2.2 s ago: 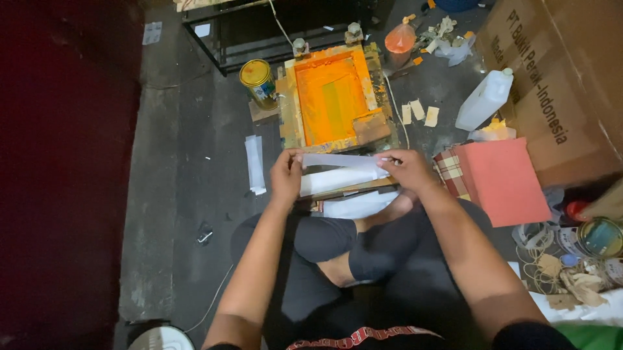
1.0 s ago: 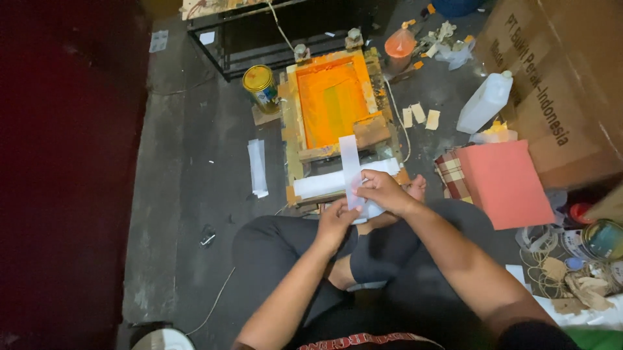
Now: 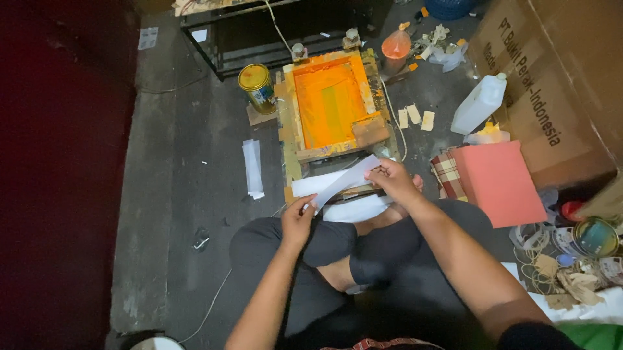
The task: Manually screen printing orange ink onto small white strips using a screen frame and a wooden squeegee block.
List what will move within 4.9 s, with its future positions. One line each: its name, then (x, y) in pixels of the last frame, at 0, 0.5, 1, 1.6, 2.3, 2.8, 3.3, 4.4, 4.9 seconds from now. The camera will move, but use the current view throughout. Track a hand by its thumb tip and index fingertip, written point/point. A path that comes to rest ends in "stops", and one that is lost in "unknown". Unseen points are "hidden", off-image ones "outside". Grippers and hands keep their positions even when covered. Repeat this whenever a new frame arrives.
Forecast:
small white strip: (344, 182) (332, 174) (309, 173) (287, 172) (293, 171) (316, 123) (325, 118) stops
wooden screen frame with orange ink: (332, 105) (332, 105) (327, 106) (327, 103) (310, 63) stops
wooden squeegee block: (370, 131) (370, 131) (365, 127) (365, 123) (362, 41) (375, 36) stops
left hand: (313, 206)/(315, 197) (312, 204)/(312, 196) (305, 202)/(304, 193) (295, 202)/(294, 195) (294, 205)/(295, 196) (316, 145)/(315, 137) (329, 142)/(328, 137) (310, 153)/(306, 150) (273, 92)/(240, 75)
right hand: (367, 174)/(367, 174) (364, 170)/(360, 157) (348, 156)/(343, 133) (348, 149)/(350, 131) (335, 67)/(335, 56) (333, 60)/(332, 48) (332, 57)/(331, 45) (334, 56)/(333, 43) (336, 62)/(335, 51)

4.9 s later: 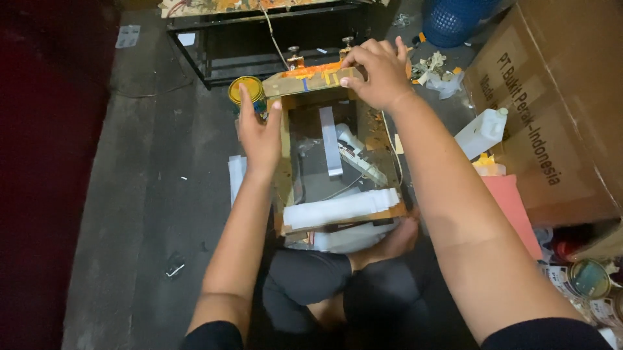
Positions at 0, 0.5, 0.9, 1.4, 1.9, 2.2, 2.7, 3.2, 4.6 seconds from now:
wooden screen frame with orange ink: (319, 77) (320, 77) (326, 99) (330, 118) (327, 123) stops
wooden squeegee block: (389, 62) (386, 68) (371, 106) (369, 140) (365, 150) (366, 151) (354, 122) (314, 115) (327, 135)
left hand: (278, 108)/(243, 87) (275, 102)/(268, 104) (284, 139)/(278, 141) (296, 172)/(285, 166) (294, 183)/(289, 175) (291, 179)/(286, 173) (288, 176)/(285, 173) (282, 173)/(282, 173) (282, 174)/(283, 174)
right hand: (347, 82)/(348, 70) (344, 92)/(346, 82) (342, 129)/(345, 119) (350, 166)/(348, 155) (355, 172)/(348, 166) (355, 169)/(349, 166) (342, 119)/(345, 122) (306, 115)/(310, 121) (321, 135)/(315, 134)

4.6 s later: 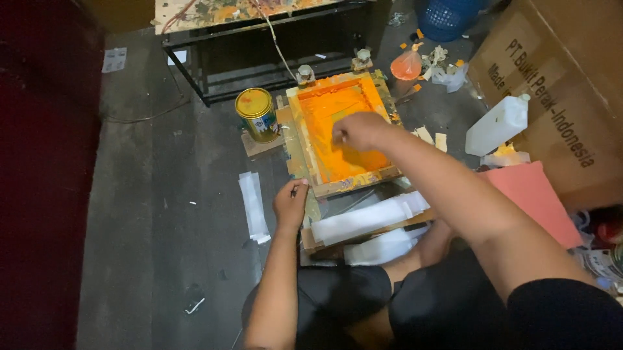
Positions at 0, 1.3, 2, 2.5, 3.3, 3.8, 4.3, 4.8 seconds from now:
wooden squeegee block: (349, 139) (361, 170) (362, 171) (355, 163) (348, 154) (339, 108) (348, 146) (358, 168)
right hand: (344, 139)/(336, 139) (350, 172)/(348, 175) (350, 177)/(350, 177) (349, 157)/(346, 161) (347, 153)/(337, 144) (345, 112)/(333, 108) (347, 150)/(343, 147) (360, 166)/(350, 163)

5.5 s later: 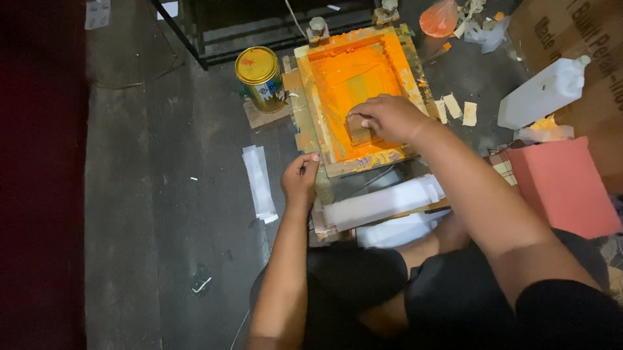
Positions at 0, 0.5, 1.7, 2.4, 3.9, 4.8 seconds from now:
wooden squeegee block: (365, 126) (360, 71) (374, 106) (363, 100) (366, 111) (362, 77)
right hand: (363, 121)/(353, 114) (365, 72)/(354, 65) (375, 105)/(370, 103) (361, 118)/(354, 106) (364, 121)/(357, 114) (356, 89)/(354, 81)

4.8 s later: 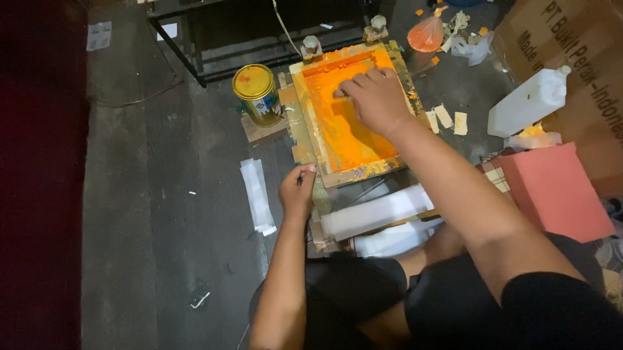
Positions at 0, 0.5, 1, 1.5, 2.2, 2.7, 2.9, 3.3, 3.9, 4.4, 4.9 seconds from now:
wooden squeegee block: (354, 89) (360, 110) (375, 158) (360, 87) (368, 137) (364, 122) (351, 80) (355, 110) (376, 158) (395, 146) (420, 132)
left hand: (312, 168)/(314, 166) (314, 169)/(315, 167) (312, 169)/(314, 167) (310, 170)/(311, 167) (312, 169)/(312, 167) (311, 169)/(314, 167) (311, 171)/(314, 169) (312, 168)/(314, 166) (311, 169)/(312, 166) (311, 171)/(312, 167) (328, 183)/(314, 166)
right hand: (350, 101)/(347, 93) (354, 119)/(350, 113) (374, 165)/(367, 158) (356, 92)/(350, 87) (361, 143)/(356, 139) (356, 128)/(357, 126) (357, 87)/(344, 84) (354, 115)/(348, 114) (377, 166)/(363, 162) (408, 151)/(390, 142) (428, 142)/(413, 131)

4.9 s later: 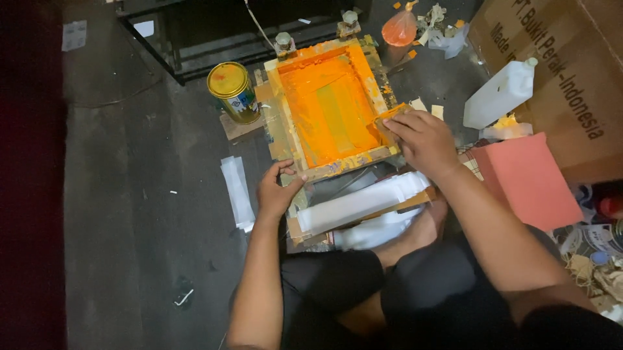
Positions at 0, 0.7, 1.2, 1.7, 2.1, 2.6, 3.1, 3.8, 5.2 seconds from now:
small white strip: hidden hidden hidden hidden hidden hidden (352, 158) (352, 158) (343, 131)
wooden screen frame with orange ink: (330, 108) (330, 108) (330, 108) (330, 108) (330, 108) (333, 104) (332, 98) (334, 92) (330, 72)
wooden squeegee block: (392, 124) (391, 131) (391, 133) (391, 133) (392, 131) (393, 126) (397, 112) (400, 99) (404, 61)
left hand: (305, 178)/(292, 162) (308, 187)/(291, 162) (308, 188)/(292, 162) (309, 189)/(293, 163) (310, 188)/(294, 161) (308, 186)/(292, 162) (304, 179)/(291, 161) (303, 176)/(290, 162) (349, 176)/(345, 158)
right hand: (401, 134)/(386, 124) (399, 146)/(383, 135) (399, 157)/(384, 141) (388, 162)/(384, 141) (386, 162)/(387, 141) (391, 155)/(383, 134) (390, 143)/(387, 125) (391, 132)/(386, 113) (400, 91)/(389, 56)

